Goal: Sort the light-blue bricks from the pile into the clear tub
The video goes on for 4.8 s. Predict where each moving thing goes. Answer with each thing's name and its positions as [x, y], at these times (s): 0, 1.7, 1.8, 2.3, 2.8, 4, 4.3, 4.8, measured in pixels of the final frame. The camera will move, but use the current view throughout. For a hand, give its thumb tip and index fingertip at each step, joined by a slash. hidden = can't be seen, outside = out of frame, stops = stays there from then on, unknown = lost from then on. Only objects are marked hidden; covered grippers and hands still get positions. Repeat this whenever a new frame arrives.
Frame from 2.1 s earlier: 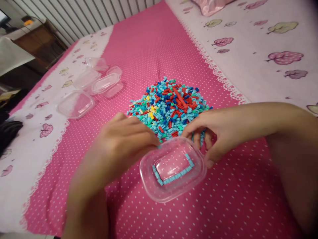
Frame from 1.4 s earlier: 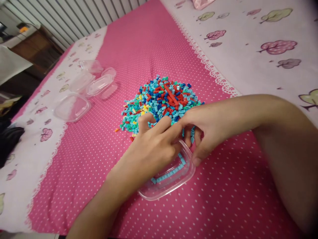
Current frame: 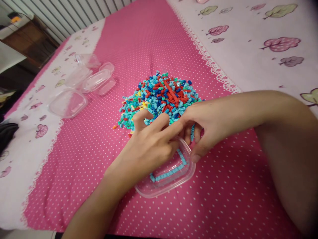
small light-blue brick: hidden [121, 127] [121, 127] [164, 150] hidden hidden hidden hidden
left hand: [176, 142]/[169, 148] [123, 127]/[121, 122] [121, 125]/[119, 124] [165, 144]/[159, 148] [168, 142]/[165, 148] [170, 140]/[165, 146] [169, 138]/[165, 146] [171, 137]/[166, 146]

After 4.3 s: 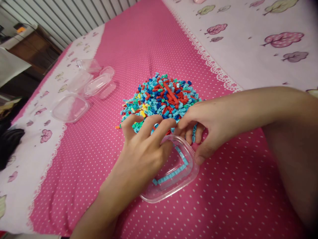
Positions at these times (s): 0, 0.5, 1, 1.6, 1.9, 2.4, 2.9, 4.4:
left hand: [170, 141]/[166, 148] [172, 139]/[168, 149] [174, 142]/[170, 147] [178, 143]/[174, 148] [176, 140]/[173, 148] stops

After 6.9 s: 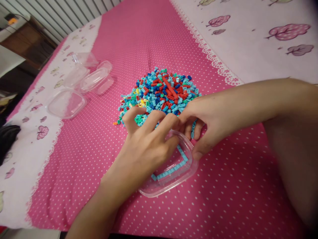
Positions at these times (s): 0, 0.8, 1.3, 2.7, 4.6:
left hand: [177, 136]/[171, 144] [167, 141]/[166, 146] [171, 142]/[167, 146] [168, 133]/[166, 142] [128, 132]/[127, 131]

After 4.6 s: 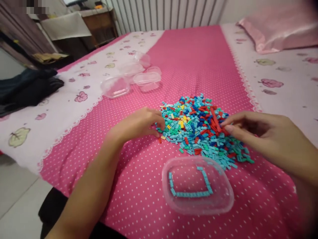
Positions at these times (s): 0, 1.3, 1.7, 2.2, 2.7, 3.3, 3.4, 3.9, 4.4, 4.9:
small light-blue brick: [160, 131] [195, 164] [196, 165] [195, 171] [205, 169] [209, 169] [208, 169] hidden hidden hidden
left hand: [163, 134]/[161, 132] [200, 167]/[196, 163] [198, 164]/[192, 161] [190, 166]/[187, 170] [194, 158]/[190, 165] [191, 155]/[189, 164] [192, 155]/[189, 164] stops

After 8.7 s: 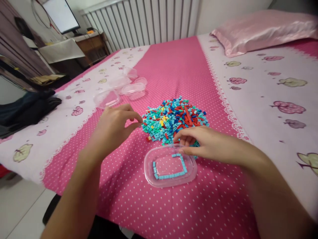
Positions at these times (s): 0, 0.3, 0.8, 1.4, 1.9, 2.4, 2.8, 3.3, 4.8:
small light-blue brick: hidden hidden hidden [142, 126] hidden hidden hidden hidden [174, 155]
left hand: [142, 123]/[142, 125] [146, 131]/[143, 123] [147, 132]/[144, 125] [144, 129]/[142, 125] [169, 151]/[164, 162] [171, 154]/[164, 161] [167, 151]/[163, 156] [170, 151]/[165, 154] [170, 152]/[168, 155]
right hand: [173, 151]/[174, 147] [178, 152]/[176, 151] [180, 150]/[176, 150] [180, 152]/[176, 152] [185, 149]/[179, 151] [187, 147]/[181, 152] [188, 149]/[185, 153] [188, 150]/[187, 153] [187, 150]/[189, 152]

